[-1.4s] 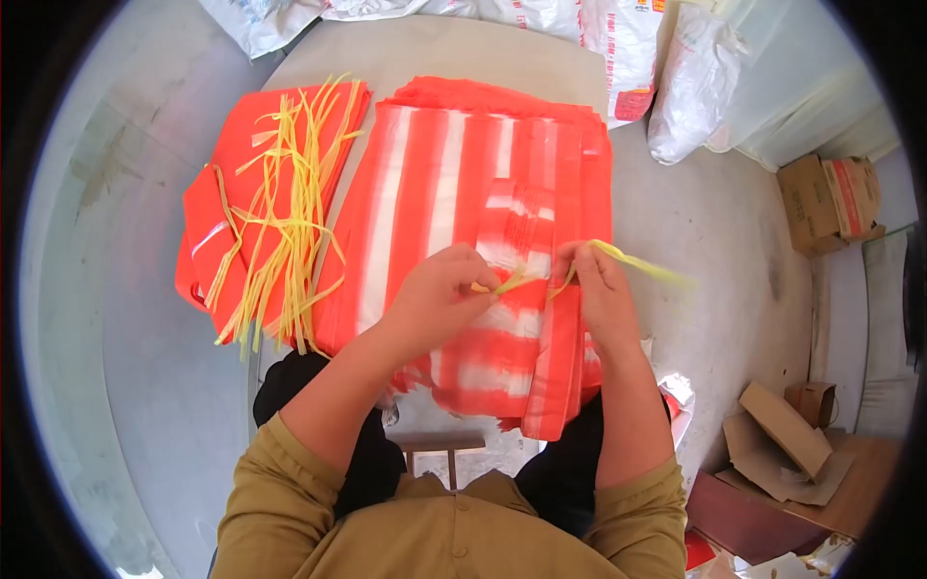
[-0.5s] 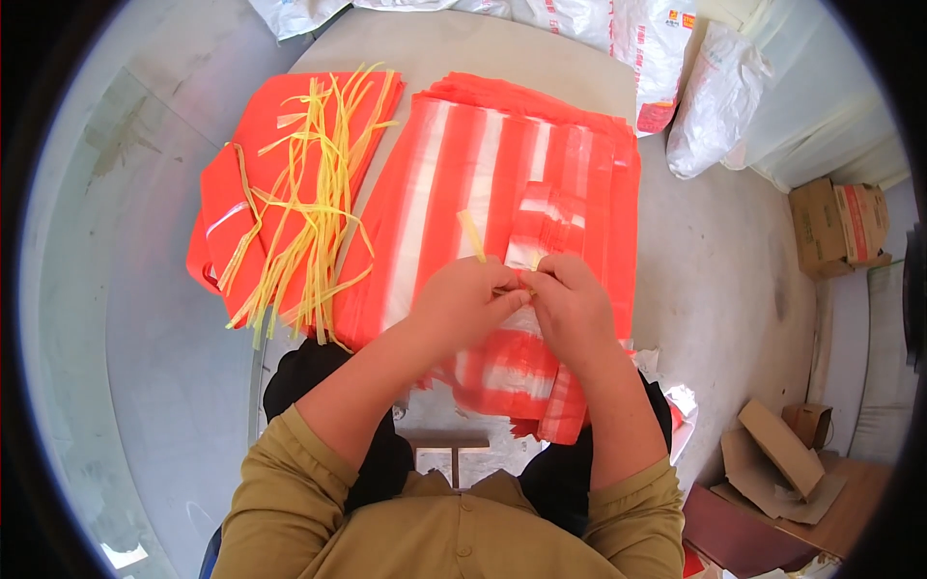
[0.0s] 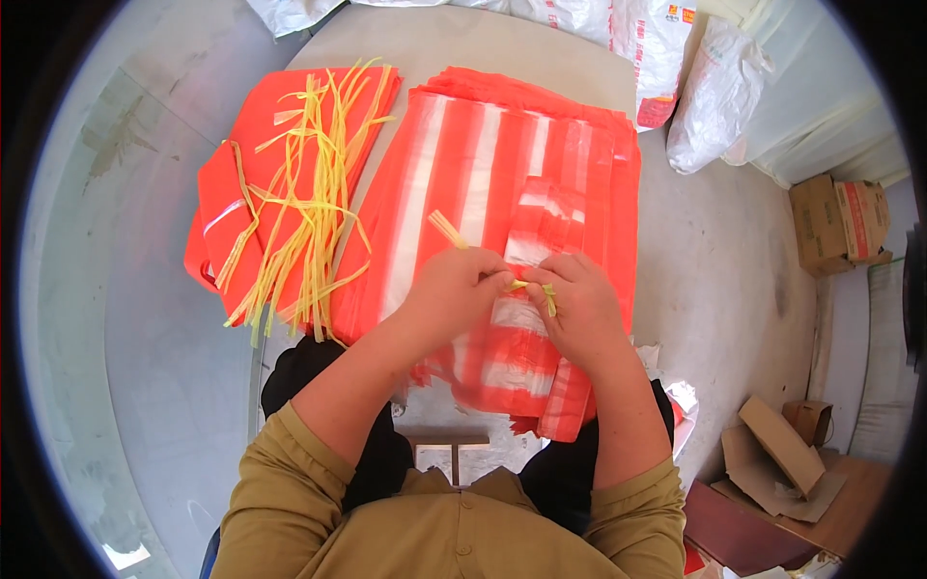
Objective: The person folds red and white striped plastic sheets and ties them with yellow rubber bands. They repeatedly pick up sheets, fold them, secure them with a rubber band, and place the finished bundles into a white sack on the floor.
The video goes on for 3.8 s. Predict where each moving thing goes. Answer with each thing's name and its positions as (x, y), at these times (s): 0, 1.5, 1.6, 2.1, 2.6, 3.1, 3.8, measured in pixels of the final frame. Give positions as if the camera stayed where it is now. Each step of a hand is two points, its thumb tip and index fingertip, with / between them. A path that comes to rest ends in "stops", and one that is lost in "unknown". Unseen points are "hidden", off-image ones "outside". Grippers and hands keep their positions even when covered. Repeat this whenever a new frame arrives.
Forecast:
yellow plastic tie strip: (514, 282) (549, 272) (551, 274) (528, 261) (516, 274) (515, 281) (518, 283)
left hand: (505, 278)/(500, 278) (512, 273)/(526, 240) (512, 287)/(519, 268) (518, 275)/(508, 279) (508, 283)/(503, 279) (501, 278)/(495, 277) (515, 309)/(504, 284)
right hand: (532, 290)/(533, 280) (523, 276)/(518, 280) (522, 277)/(518, 280) (529, 281)/(526, 265) (529, 284)/(524, 271) (527, 296)/(523, 286) (563, 290)/(570, 252)

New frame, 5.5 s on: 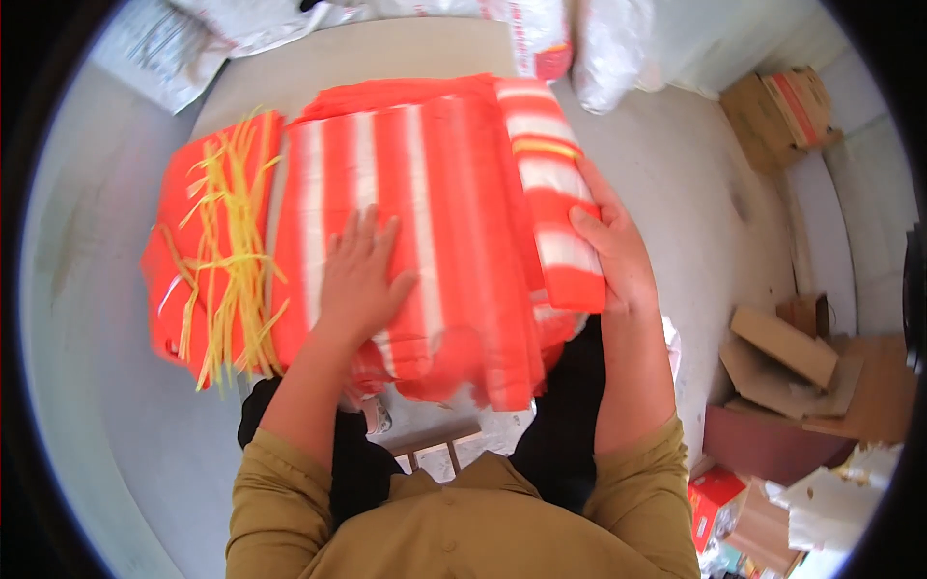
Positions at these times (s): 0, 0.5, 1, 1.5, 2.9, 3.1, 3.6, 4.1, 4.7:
red and white striped plastic bag bundle: (552, 191) (781, 349) (612, 377) (613, 374) hidden hidden hidden hidden hidden
yellow plastic tie strip: (545, 146) (787, 347) (613, 375) (612, 377) hidden hidden hidden hidden hidden
red and white striped plastic bag bundle: (413, 232) (413, 232) (413, 232) (413, 232) (413, 232) (413, 232) (403, 238) (395, 237) (385, 227)
left hand: (409, 274)/(389, 218) (384, 265)/(377, 215) (374, 261)/(369, 214) unknown
right hand: (566, 207)/(572, 167) (753, 395)/(786, 371) (591, 407)/(602, 388) (586, 414)/(596, 397) (593, 294)/(600, 246) (474, 290)/(449, 242) (457, 333)/(431, 317) (437, 291)/(427, 283) (418, 277)/(414, 265)

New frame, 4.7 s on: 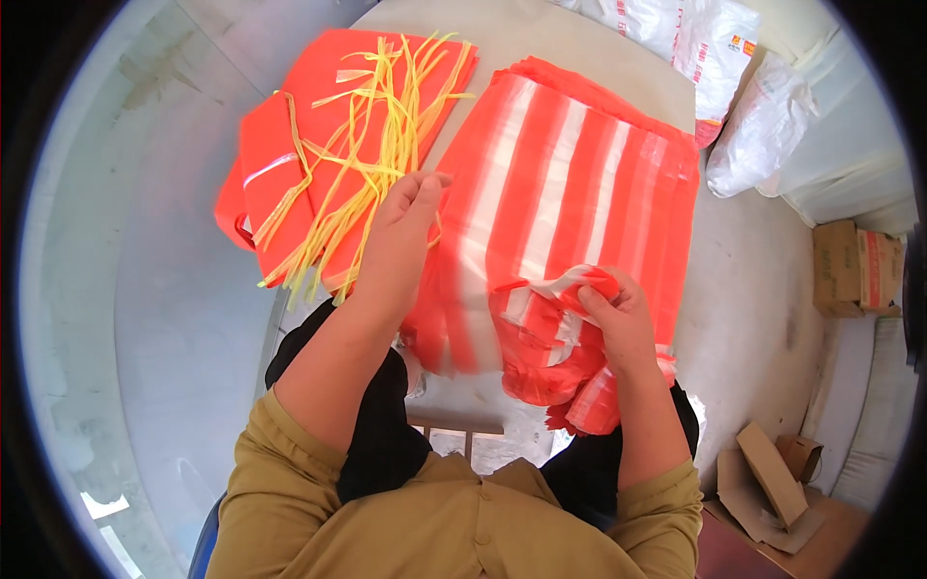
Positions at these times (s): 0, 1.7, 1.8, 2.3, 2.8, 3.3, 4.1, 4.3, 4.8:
left hand: (428, 178)/(451, 179) (435, 337)/(451, 261) (436, 339)/(453, 264) (509, 290)/(509, 240) (513, 293)/(534, 271) (518, 320)/(532, 303) (517, 296)/(536, 280) (513, 298)/(533, 282) (510, 320)/(538, 314)
right hand: (580, 286)/(576, 273) (554, 361)/(544, 354) (551, 363)/(542, 356) (544, 367)/(537, 360) (548, 360)/(538, 352) (549, 328)/(552, 312) (653, 317)/(653, 289) (628, 366)/(619, 332) (622, 333)/(601, 333)

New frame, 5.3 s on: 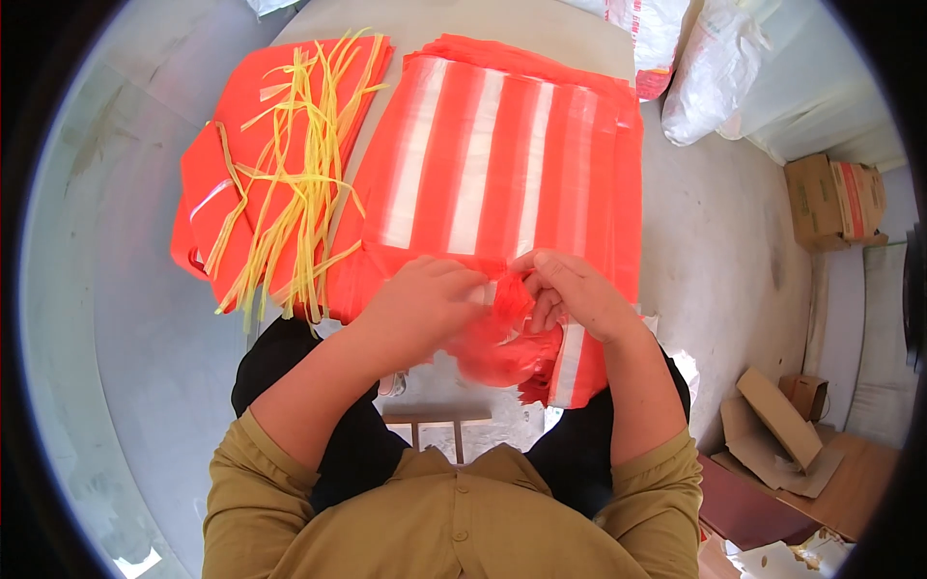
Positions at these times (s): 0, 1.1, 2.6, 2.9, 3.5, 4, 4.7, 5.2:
red and white striped plastic bag bundle: (492, 188) (492, 185) (493, 182) (494, 175) (485, 214) (485, 210) (486, 206) (495, 199)
left hand: (459, 322)/(476, 308) (458, 313)/(485, 299) (455, 287)/(478, 260) (421, 270)/(443, 246) (396, 257)/(391, 251) (398, 237)/(387, 230) (413, 288)/(440, 239) (387, 258)/(400, 236)
right hand: (537, 258)/(514, 273) (497, 288)/(496, 254) (518, 295)/(500, 263) (531, 283)/(509, 257) (539, 258)/(550, 266) (555, 254)/(559, 235) (570, 299)/(539, 261) (609, 282)/(596, 265)

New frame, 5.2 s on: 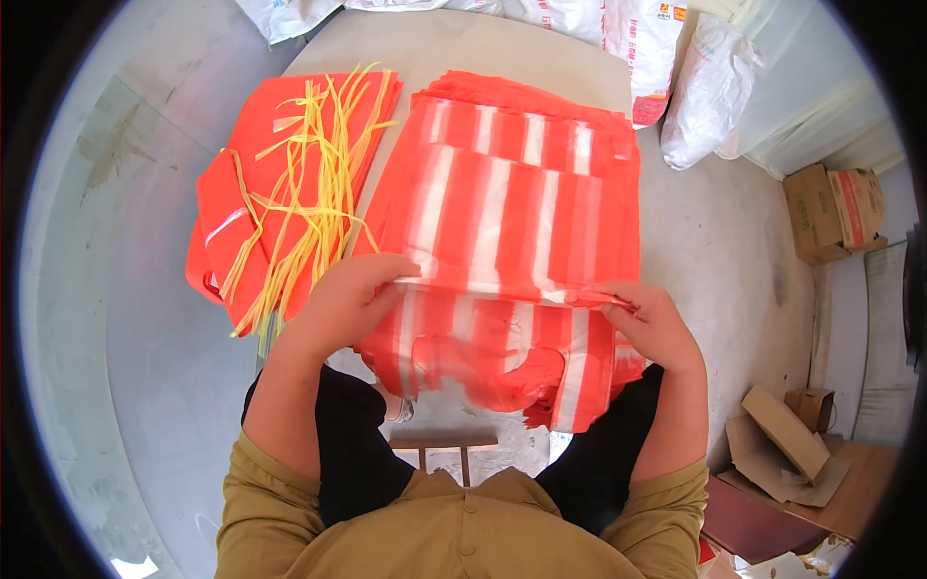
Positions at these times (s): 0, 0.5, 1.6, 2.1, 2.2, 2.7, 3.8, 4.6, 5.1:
red and white striped plastic bag bundle: (500, 234) (505, 250) (511, 244) (514, 273) (513, 270) (516, 269) (543, 244) (530, 254) (525, 248)
left hand: (398, 290)/(410, 270) (412, 229)/(403, 215) (410, 272)/(434, 235) (409, 240)/(398, 235) (412, 233)/(399, 225) (478, 297)/(503, 255) (449, 267)/(452, 244) (528, 330)/(521, 249) (532, 328)/(553, 272)
right hand: (608, 310)/(595, 295) (606, 260)/(607, 255) (591, 299)/(575, 259) (616, 278)/(612, 271) (614, 271)/(613, 266) (531, 298)/(519, 262) (649, 251)/(659, 225) (561, 255)/(572, 217) (558, 200)/(541, 186)

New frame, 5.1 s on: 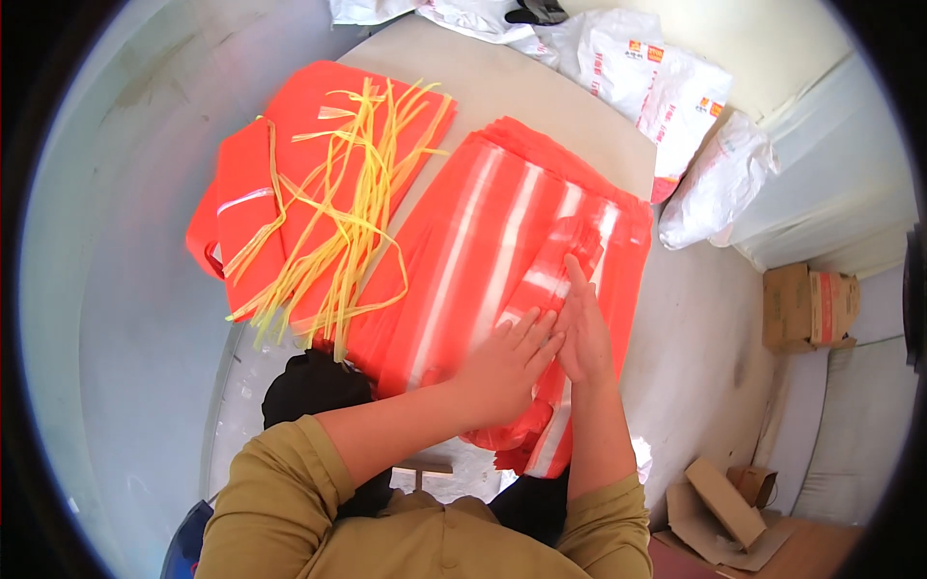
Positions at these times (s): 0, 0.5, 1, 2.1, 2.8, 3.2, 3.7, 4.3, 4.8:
red and white striped plastic bag bundle: (539, 307) (542, 310) (542, 308) (541, 324) (550, 344) (550, 333) (547, 335) (550, 338) (552, 340)
yellow plastic tie strip: hidden hidden hidden (360, 238) (479, 267) (506, 273) (523, 305) (587, 351) (561, 321)
left hand: (527, 378)/(556, 333) (530, 387)/(553, 343) (532, 388)/(551, 350) (428, 268)/(413, 265) (537, 295)/(552, 302) (551, 323)/(553, 311) (541, 312)/(543, 300) (517, 357)/(531, 333) (538, 368)/(566, 346)
right hand: (583, 274)/(565, 253) (594, 232)/(579, 219) (530, 295)/(536, 259) (542, 316)/(596, 270) (566, 319)/(594, 286) (569, 340)/(582, 304) (597, 363)/(597, 356) (623, 348)/(600, 350) (560, 340)/(553, 316)

